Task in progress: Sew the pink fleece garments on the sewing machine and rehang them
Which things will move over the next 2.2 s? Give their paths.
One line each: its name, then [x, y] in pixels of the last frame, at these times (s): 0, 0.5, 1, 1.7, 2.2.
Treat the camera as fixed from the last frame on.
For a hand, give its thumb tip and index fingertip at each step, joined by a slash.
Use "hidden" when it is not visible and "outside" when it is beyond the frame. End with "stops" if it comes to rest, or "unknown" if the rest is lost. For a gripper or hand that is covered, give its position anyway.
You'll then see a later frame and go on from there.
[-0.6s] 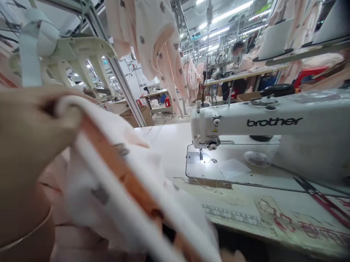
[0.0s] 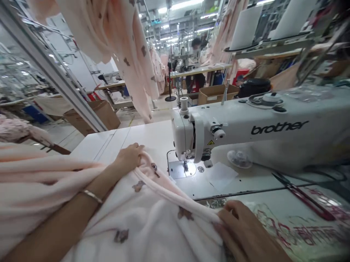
pink fleece garment with bear print: [131, 215] [138, 213] [141, 215] [147, 211] [146, 212]
left hand: [139, 154]/[144, 149] [187, 201]/[176, 204] [211, 217]/[206, 208] [213, 211]/[205, 213] [211, 210]/[208, 210]

